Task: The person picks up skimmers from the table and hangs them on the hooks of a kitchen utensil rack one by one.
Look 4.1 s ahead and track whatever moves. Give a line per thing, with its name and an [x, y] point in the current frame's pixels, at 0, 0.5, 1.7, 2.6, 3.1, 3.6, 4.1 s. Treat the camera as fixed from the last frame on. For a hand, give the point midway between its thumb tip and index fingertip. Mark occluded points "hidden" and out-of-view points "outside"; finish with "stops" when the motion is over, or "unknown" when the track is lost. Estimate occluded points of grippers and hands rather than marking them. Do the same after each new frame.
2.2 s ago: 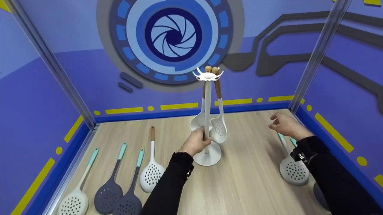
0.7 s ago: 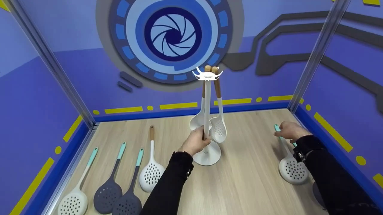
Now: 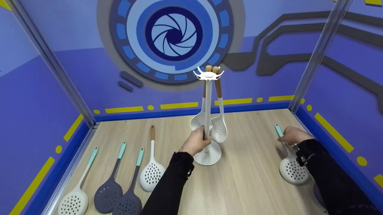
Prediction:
white skimmer with mint handle: [290, 155] [290, 155] [289, 154] [287, 150] [284, 146] [279, 141] [274, 132]
right hand: [282, 143] [283, 147] [288, 153] [285, 146] [280, 143] [274, 135] [271, 128]

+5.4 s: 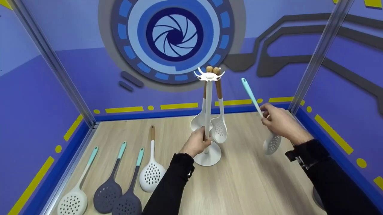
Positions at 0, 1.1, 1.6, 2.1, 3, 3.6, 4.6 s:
white skimmer with mint handle: [263, 119] [259, 112] [258, 108] [255, 107] [252, 108] stops
right hand: [261, 117] [257, 110] [255, 107] [253, 106] [250, 107] [249, 108] [248, 110]

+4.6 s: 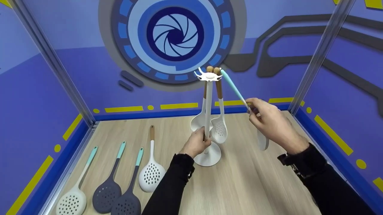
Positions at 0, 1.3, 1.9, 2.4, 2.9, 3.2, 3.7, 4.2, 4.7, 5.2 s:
white skimmer with mint handle: [250, 110] [243, 114] [239, 114] [236, 114] [232, 114] stops
right hand: [248, 110] [241, 115] [238, 116] [235, 116] [232, 117] [230, 117] [230, 118] [230, 119] [236, 119] [244, 121]

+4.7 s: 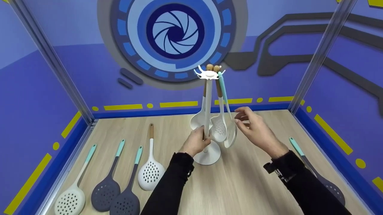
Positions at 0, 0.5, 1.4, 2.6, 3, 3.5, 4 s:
right hand: [236, 118] [244, 120] [257, 127] [276, 139] [281, 143] [287, 146] [292, 152]

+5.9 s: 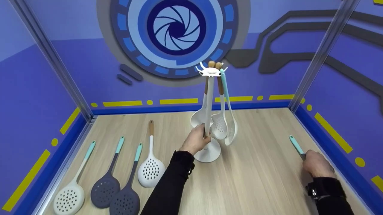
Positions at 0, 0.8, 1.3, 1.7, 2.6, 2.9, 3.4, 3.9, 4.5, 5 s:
dark gray skimmer with mint handle: hidden [311, 167] [308, 161] [307, 157] [301, 149] [298, 147] [293, 142] [287, 139] [280, 134] [273, 129]

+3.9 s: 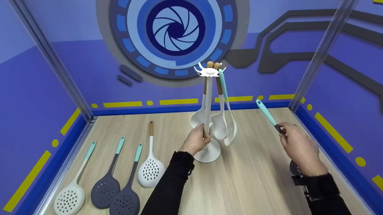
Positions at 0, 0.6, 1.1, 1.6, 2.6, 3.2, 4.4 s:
dark gray skimmer with mint handle: [287, 139] [279, 134] [272, 129] [268, 124] [258, 119] [253, 116] [247, 114]
right hand: [280, 133] [273, 129] [268, 125] [265, 122] [257, 117] [251, 113] [243, 111]

